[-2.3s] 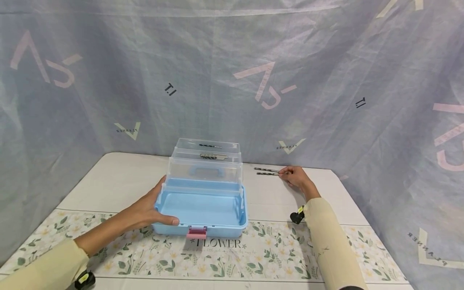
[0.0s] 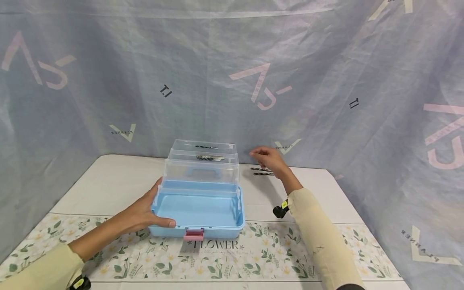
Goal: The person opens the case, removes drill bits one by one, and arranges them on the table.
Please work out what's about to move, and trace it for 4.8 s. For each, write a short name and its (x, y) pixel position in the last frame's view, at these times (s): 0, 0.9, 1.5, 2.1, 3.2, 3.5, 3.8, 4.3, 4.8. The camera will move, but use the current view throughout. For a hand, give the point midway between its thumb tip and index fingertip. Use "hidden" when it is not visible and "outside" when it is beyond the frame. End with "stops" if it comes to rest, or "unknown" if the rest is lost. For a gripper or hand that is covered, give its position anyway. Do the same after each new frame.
short black twist drill bit: (206, 147) (206, 147) (206, 147) (208, 149) (214, 146) (217, 146) (221, 145) (228, 148) (235, 148)
right hand: (252, 154) (226, 146) (220, 147) (218, 149) (226, 147) (228, 147) (231, 147) (238, 148) (246, 149)

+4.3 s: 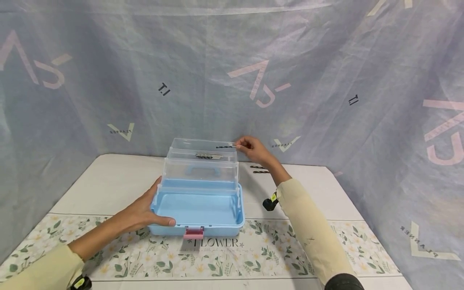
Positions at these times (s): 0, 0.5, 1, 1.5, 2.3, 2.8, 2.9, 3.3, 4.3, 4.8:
short black twist drill bit: (227, 147) (234, 146) (242, 149) (249, 153) (261, 164) (264, 176) stops
right hand: (237, 147) (245, 147) (252, 151) (259, 155) (271, 166) (273, 176) stops

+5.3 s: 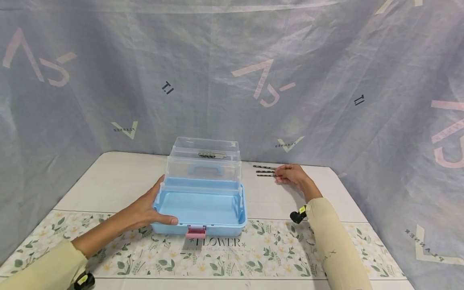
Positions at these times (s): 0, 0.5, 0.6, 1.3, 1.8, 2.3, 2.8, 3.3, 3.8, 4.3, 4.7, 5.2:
right hand: (276, 171) (268, 163) (265, 162) (241, 149) (231, 144) (227, 145) (226, 148) stops

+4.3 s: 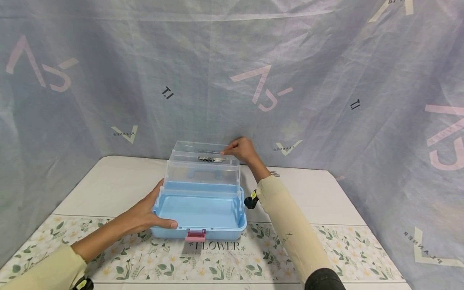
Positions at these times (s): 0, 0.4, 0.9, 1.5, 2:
thin silver drill bit: (211, 153) (212, 152) (213, 152) (217, 150) (223, 149)
right hand: (224, 153) (223, 153) (225, 153) (228, 150) (235, 150)

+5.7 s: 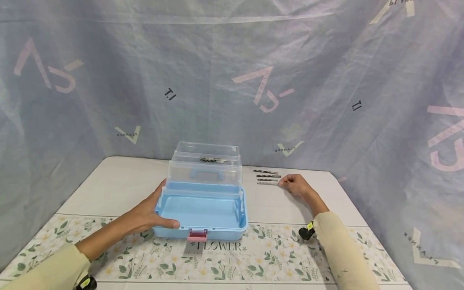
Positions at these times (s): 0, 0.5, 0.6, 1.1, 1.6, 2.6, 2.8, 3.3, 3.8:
right hand: (281, 184) (281, 185) (280, 185) (280, 185) (281, 185) (279, 184) (279, 184) (280, 181) (276, 173)

